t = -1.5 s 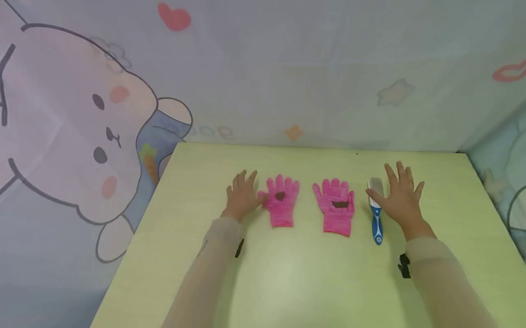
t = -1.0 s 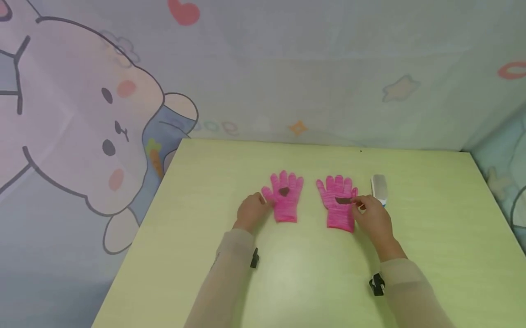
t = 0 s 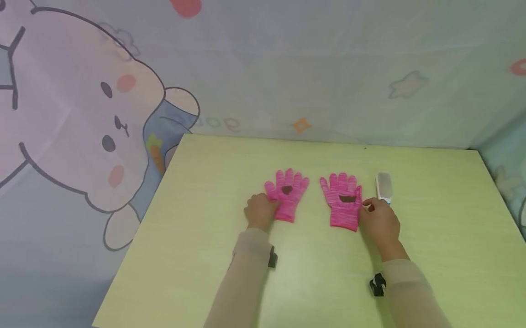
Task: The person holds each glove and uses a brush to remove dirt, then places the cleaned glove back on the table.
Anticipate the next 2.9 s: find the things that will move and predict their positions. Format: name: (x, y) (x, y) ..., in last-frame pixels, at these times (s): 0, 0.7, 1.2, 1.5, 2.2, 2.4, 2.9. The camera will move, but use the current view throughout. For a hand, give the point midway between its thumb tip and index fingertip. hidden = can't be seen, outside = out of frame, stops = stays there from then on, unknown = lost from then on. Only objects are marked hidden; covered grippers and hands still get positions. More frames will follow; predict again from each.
pink glove with small brown spot: (287, 194) (279, 196) (277, 198) (276, 197) (280, 196) (279, 198) (284, 198)
white brush with blue handle: (385, 199) (384, 202) (384, 203) (384, 204) (398, 206) (403, 205) (385, 195)
left hand: (272, 204) (263, 197) (268, 196) (267, 197) (269, 193) (270, 190) (276, 191)
right hand: (355, 203) (372, 204) (374, 208) (375, 210) (387, 205) (390, 204) (377, 199)

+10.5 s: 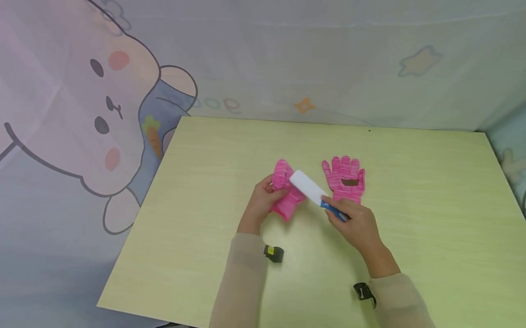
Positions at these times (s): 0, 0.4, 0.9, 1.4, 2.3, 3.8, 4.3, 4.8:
white brush with blue handle: (318, 197) (325, 194) (327, 195) (316, 198) (320, 200) (321, 200) (315, 208) (320, 201)
left hand: (284, 182) (284, 182) (281, 182) (285, 182) (279, 182) (283, 183) (288, 193) (288, 196)

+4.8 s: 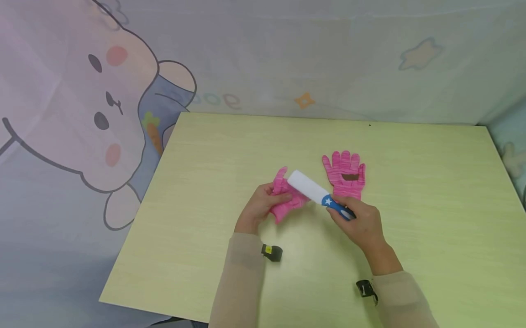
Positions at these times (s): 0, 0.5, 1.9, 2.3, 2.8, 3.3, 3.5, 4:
white brush with blue handle: (321, 196) (328, 189) (318, 197) (324, 192) (320, 196) (323, 193) (333, 187) (322, 195)

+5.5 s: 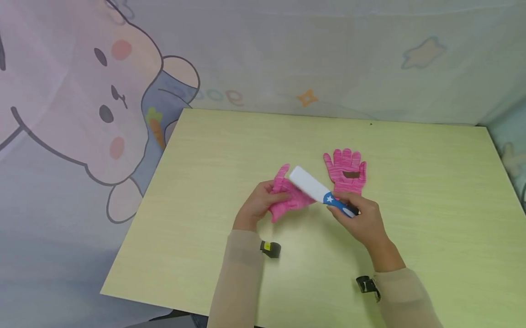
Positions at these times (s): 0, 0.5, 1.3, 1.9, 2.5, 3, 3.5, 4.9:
pink glove with small brown spot: (290, 195) (290, 192) (288, 189) (289, 187) (285, 187) (285, 188) (286, 189) (281, 185)
white brush with blue handle: (323, 193) (334, 186) (334, 188) (328, 188) (321, 197) (319, 194) (321, 194) (323, 198)
left hand: (289, 192) (288, 189) (286, 185) (284, 179) (277, 179) (281, 180) (281, 182) (274, 177)

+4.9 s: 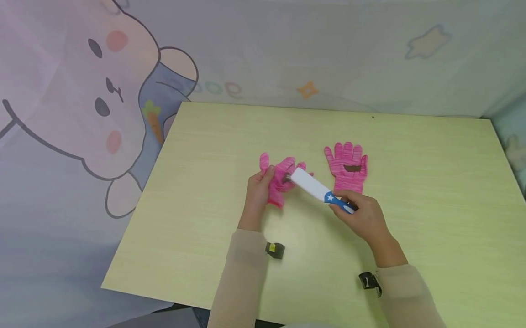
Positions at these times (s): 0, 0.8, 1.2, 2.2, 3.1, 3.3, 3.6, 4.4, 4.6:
pink glove with small brown spot: (281, 179) (293, 185) stops
white brush with blue handle: (324, 193) (326, 184) (319, 186) (323, 185) (326, 183) (328, 182) (330, 182) (325, 185) (326, 185)
left hand: (274, 172) (286, 176) (291, 176) (291, 177) (289, 178) (289, 177) (286, 174) stops

